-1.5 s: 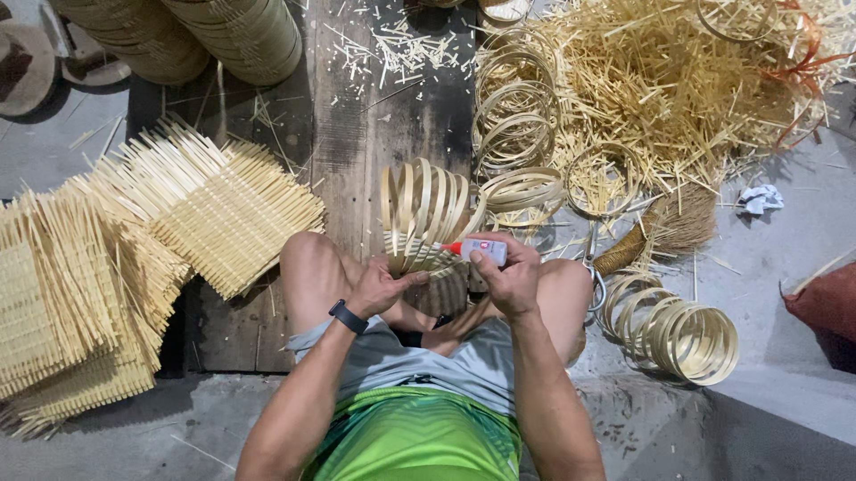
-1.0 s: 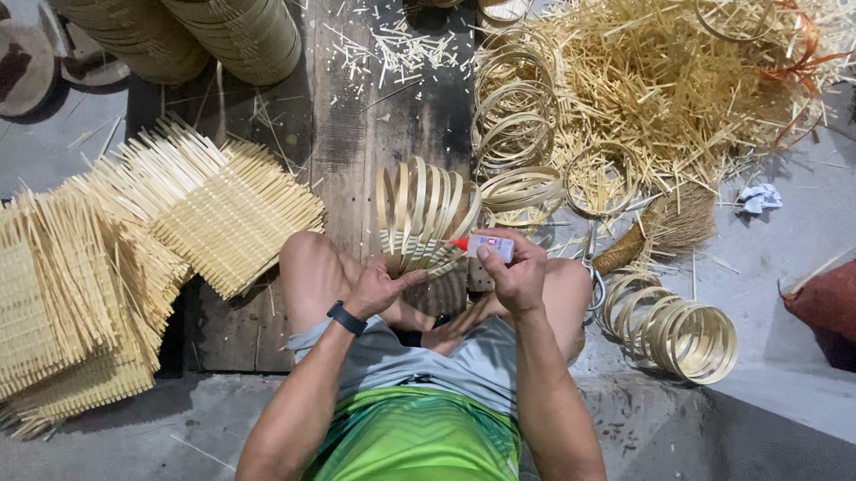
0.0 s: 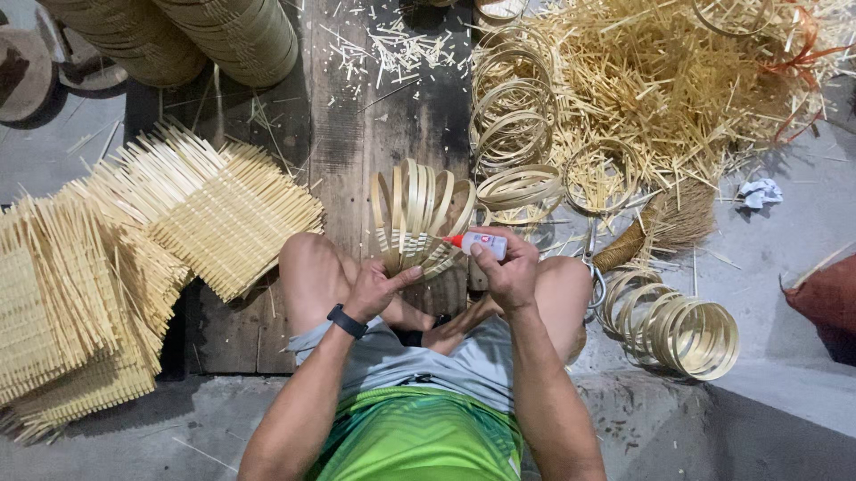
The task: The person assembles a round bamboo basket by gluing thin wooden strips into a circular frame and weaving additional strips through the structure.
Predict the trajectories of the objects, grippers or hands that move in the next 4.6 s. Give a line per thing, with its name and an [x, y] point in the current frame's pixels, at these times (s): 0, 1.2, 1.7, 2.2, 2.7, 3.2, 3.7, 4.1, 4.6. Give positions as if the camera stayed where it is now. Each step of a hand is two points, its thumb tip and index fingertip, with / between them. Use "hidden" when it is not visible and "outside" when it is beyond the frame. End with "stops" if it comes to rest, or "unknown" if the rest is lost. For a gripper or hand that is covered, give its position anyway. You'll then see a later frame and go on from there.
small glue bottle with red nozzle: [480, 244] [495, 242] [501, 241] [497, 244] [485, 252] [487, 254] [463, 251] [429, 274] hidden
bundle of bamboo rings: [421, 216] [418, 211] [417, 211] [413, 210] [411, 211] [409, 210] [377, 198] [345, 215] [563, 257]
left hand: [418, 274]/[421, 262] [411, 266]/[415, 258] [413, 269]/[416, 260] [411, 267]/[413, 258] [411, 266]/[414, 261] [409, 262]/[411, 259] [376, 259]/[383, 254] [324, 255]/[327, 242] [507, 285]/[519, 266]
right hand: [474, 245]/[474, 232] [495, 243]/[489, 234] [499, 243]/[491, 232] [495, 246]/[489, 235] [481, 257]/[478, 242] [484, 256]/[480, 243] [444, 262]/[452, 243] [422, 282]/[423, 264] [491, 326]/[489, 304]

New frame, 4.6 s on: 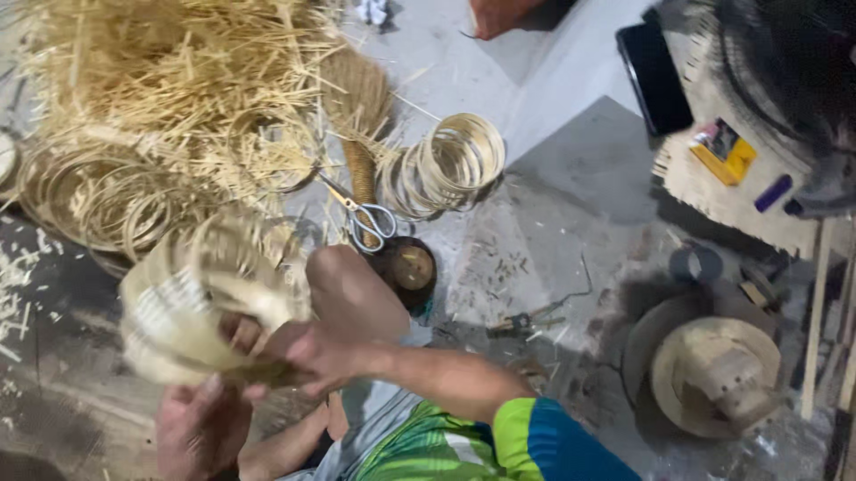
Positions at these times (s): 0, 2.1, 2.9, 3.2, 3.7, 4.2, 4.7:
bundle of bamboo rings: [211, 305] [489, 255] stops
bundle of bamboo rings: hidden [198, 200] outside outside outside outside outside
left hand: [216, 376]/[218, 338] outside outside outside outside outside outside
right hand: [276, 388]/[253, 379] [156, 256]/[172, 265] outside outside/[141, 472] outside outside outside

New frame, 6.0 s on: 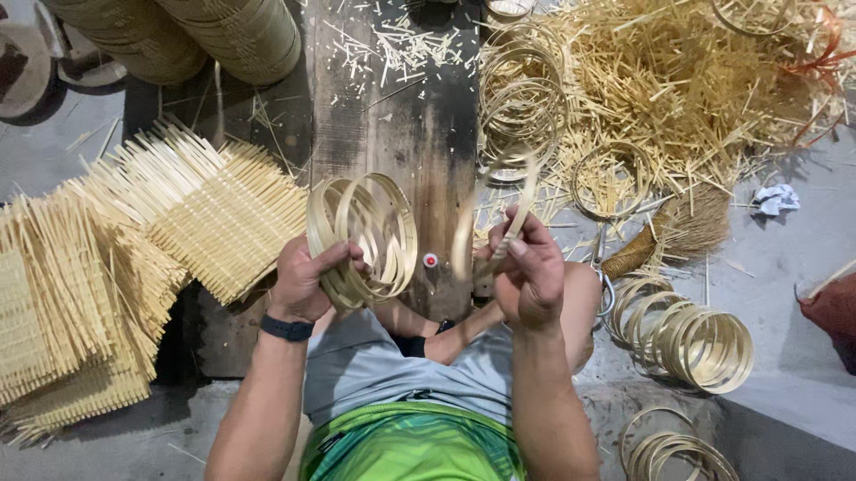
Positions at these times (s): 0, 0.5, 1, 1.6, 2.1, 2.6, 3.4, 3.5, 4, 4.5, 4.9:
bundle of bamboo rings: [364, 240] [385, 256] [347, 241] [366, 245] [396, 259] [338, 222] [348, 251] [363, 247] [379, 236] [399, 247] [380, 226]
left hand: [341, 243]/[348, 236] [347, 280]/[359, 279] [325, 259]/[338, 245] [327, 261]/[340, 253] [336, 247]/[363, 243] [292, 234]/[312, 232] [341, 225]/[349, 203] [357, 235]/[362, 210] [366, 226]/[369, 217] [390, 220]/[394, 210] [379, 214]/[375, 213]
right hand: [518, 244]/[511, 212] [440, 221]/[440, 213] [532, 239]/[523, 226] [445, 223]/[446, 222] [478, 230]/[480, 231] [592, 220]/[600, 225] [477, 258]/[486, 269] [426, 264]/[429, 253] [448, 260]/[454, 256] [447, 280]/[453, 275] [468, 272]/[479, 266]

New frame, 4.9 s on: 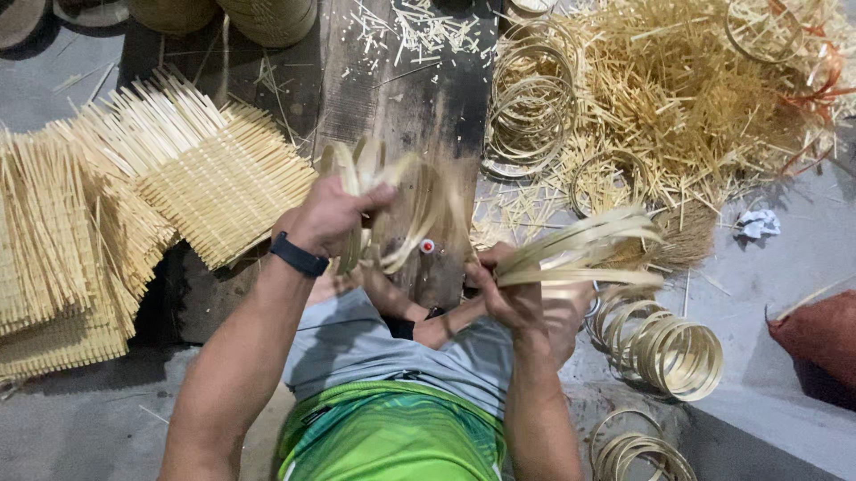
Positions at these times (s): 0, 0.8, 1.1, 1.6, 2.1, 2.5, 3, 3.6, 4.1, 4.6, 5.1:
bundle of bamboo rings: [391, 211] [380, 239] [420, 219] [428, 216] [423, 219] [419, 221] [433, 230] [432, 232] [490, 225] [502, 205] [499, 214]
left hand: [391, 198]/[386, 197] [354, 163]/[372, 163] [357, 157]/[382, 166] [402, 242]/[405, 228] [401, 234]/[408, 226] [404, 238]/[406, 229] [416, 283]/[409, 274] [389, 240]/[401, 231] [313, 228]/[320, 216] [322, 252]/[326, 237] [350, 240]/[359, 219]
right hand: [474, 266]/[485, 261] [443, 252]/[441, 238] [395, 283]/[396, 256] [406, 263]/[411, 243] [413, 263]/[419, 248] [413, 257]/[416, 243] [433, 241]/[435, 238] [402, 270]/[410, 255] [495, 244]/[495, 232] [451, 245]/[451, 232] [458, 259]/[462, 250]

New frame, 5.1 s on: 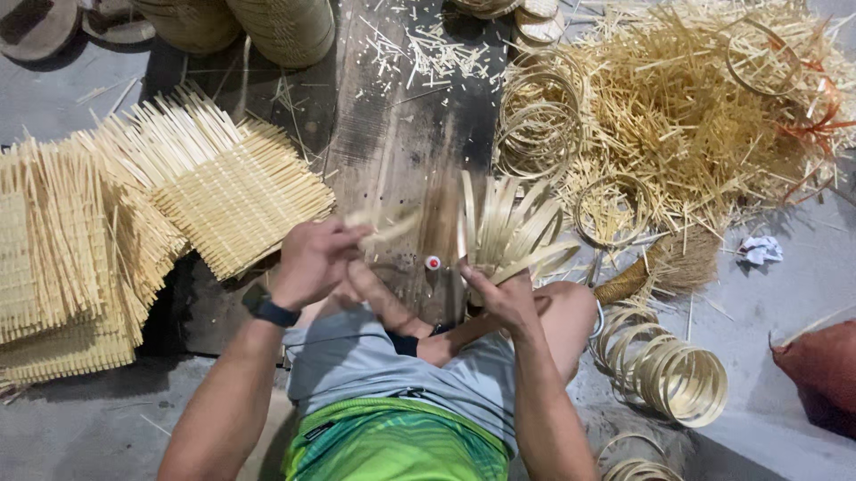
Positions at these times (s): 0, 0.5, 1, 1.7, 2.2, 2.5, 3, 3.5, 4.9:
bundle of bamboo rings: [506, 230] [465, 228] [443, 241] [411, 248] [423, 250] [422, 246] [424, 245] [420, 242] [414, 227]
left hand: [358, 251]/[368, 231] [409, 250]/[392, 232] [432, 306]/[428, 312] [422, 283]/[431, 288] [431, 299]/[435, 304] [423, 293]/[436, 291] [430, 301]/[436, 291] [422, 307]/[429, 302] [416, 292]/[422, 281]
right hand: [464, 273]/[468, 263] [439, 266]/[446, 251] [425, 268]/[432, 261] [448, 268]/[443, 254] [438, 271]/[439, 261] [438, 272]/[435, 262] [426, 276]/[433, 253] [417, 276]/[422, 255] [438, 274]/[441, 259]

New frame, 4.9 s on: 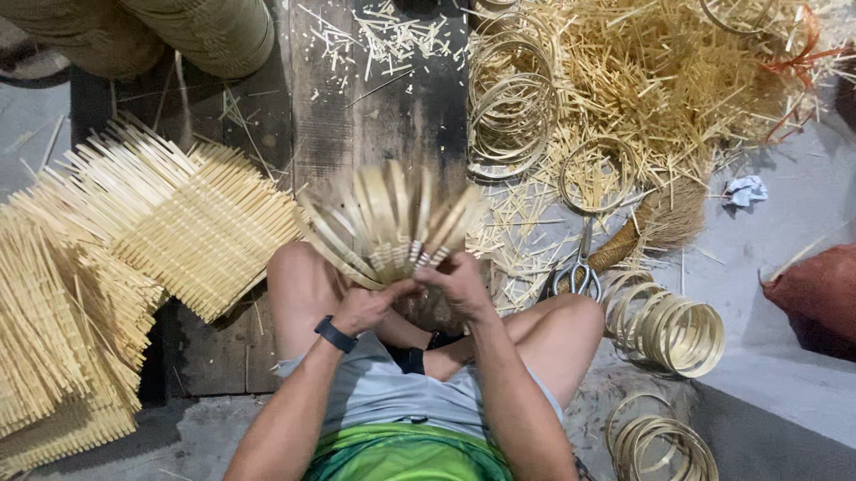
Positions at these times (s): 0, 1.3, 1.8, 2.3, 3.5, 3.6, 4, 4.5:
small glue bottle with red nozzle: hidden [501, 272] [494, 266] [497, 264] [515, 259] [512, 259] [529, 257] [515, 261]
bundle of bamboo rings: [391, 224] [428, 209] [434, 216] [437, 222] [446, 231] [447, 231] [450, 227] [453, 224]
left hand: [403, 291]/[408, 278] [417, 284]/[418, 263] [406, 292]/[406, 274] [409, 294]/[407, 284] [438, 311]/[433, 287] [436, 312]/[434, 286] [437, 304]/[438, 276] [443, 301]/[446, 270]
right hand: [421, 272]/[423, 255] [501, 281]/[493, 253] [487, 269]/[483, 251] [491, 268]/[487, 251] [509, 262]/[501, 244] [508, 261]/[501, 244] [529, 259]/[517, 246] [511, 263]/[505, 246]

